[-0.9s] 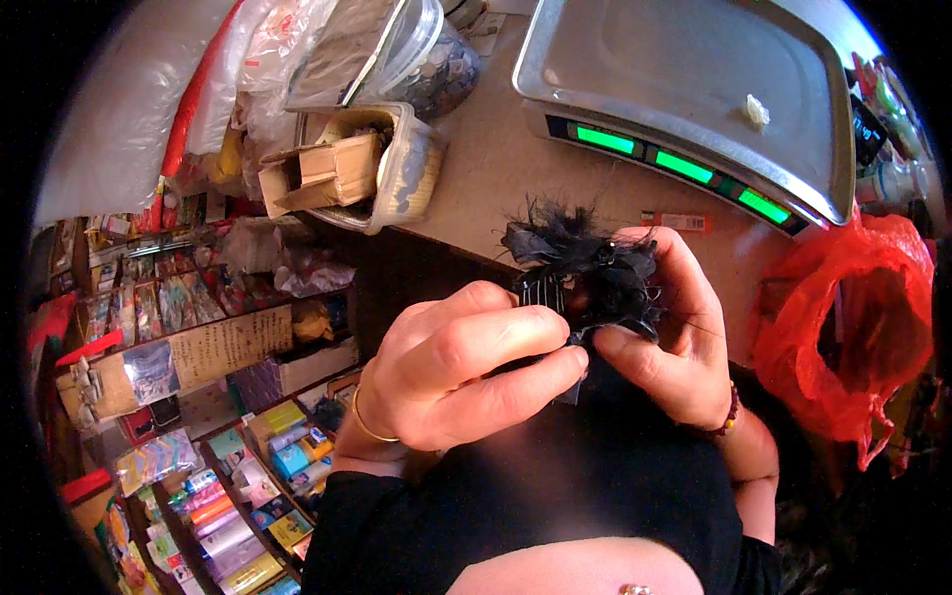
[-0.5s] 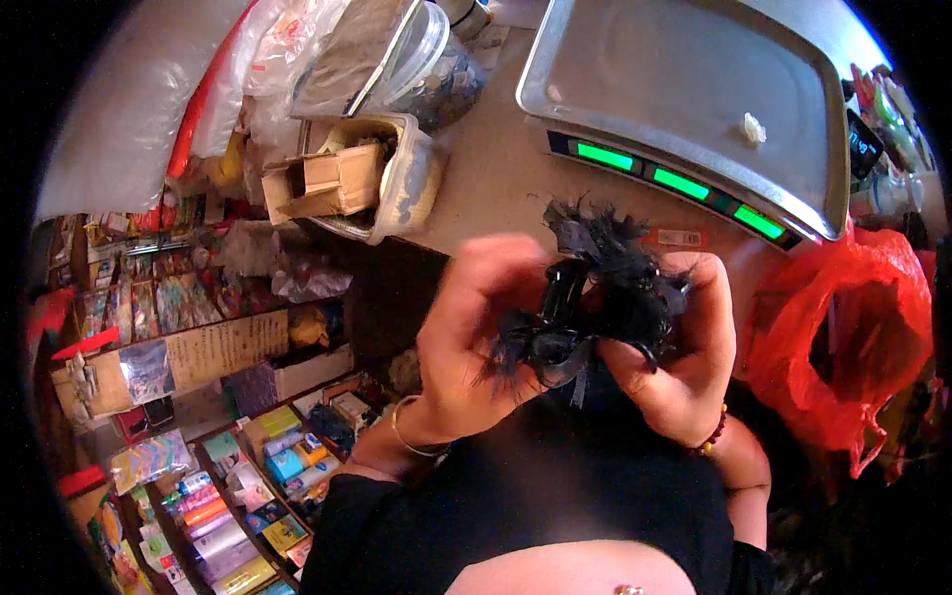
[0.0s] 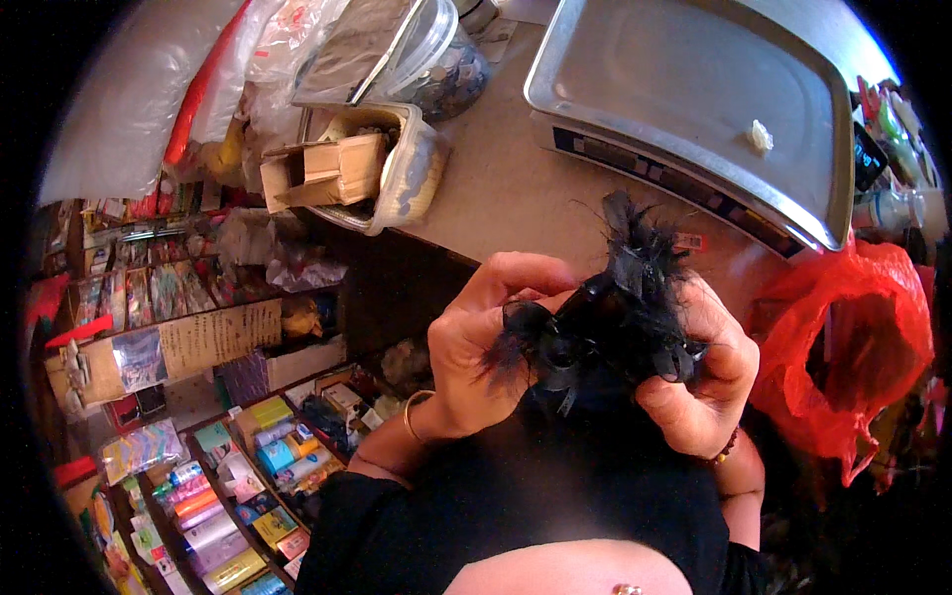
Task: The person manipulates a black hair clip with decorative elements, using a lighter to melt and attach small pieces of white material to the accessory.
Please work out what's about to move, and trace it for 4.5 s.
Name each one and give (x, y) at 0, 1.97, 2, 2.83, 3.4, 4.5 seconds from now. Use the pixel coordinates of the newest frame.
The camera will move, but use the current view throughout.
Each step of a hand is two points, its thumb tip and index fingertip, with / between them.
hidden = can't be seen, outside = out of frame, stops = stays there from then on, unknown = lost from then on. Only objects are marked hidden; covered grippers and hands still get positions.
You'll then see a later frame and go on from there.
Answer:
black feathered hair claw clip: (607, 317) (637, 256) (635, 254) (610, 271) (621, 276) (702, 264)
left hand: (577, 343)/(576, 296) (602, 333)/(540, 199) (605, 326)/(534, 198) (584, 307)/(581, 246) (466, 316)/(452, 150) (544, 321)/(590, 194)
right hand: (622, 386)/(641, 331) (685, 269)/(645, 249) (688, 263)/(644, 248) (681, 261)/(647, 294) (679, 270)/(644, 296) (741, 265)/(659, 236)

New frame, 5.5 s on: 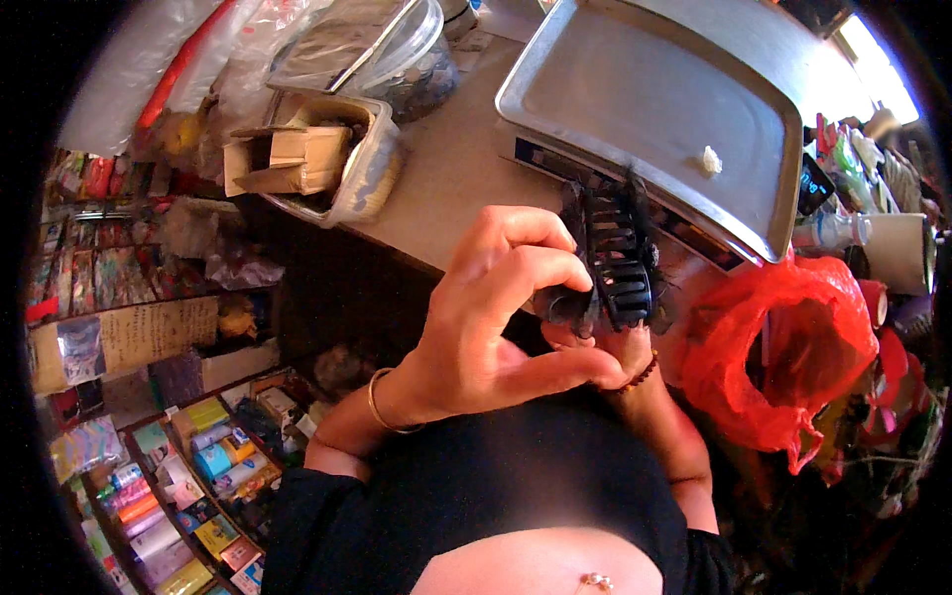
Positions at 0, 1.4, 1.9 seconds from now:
black feathered hair claw clip: (610, 256) (616, 272) (568, 268)
left hand: (596, 339)/(585, 279) (531, 406)/(484, 277) (574, 332)/(539, 207)
right hand: (616, 278)/(568, 253) (607, 257)/(559, 244) (599, 281)/(597, 233)

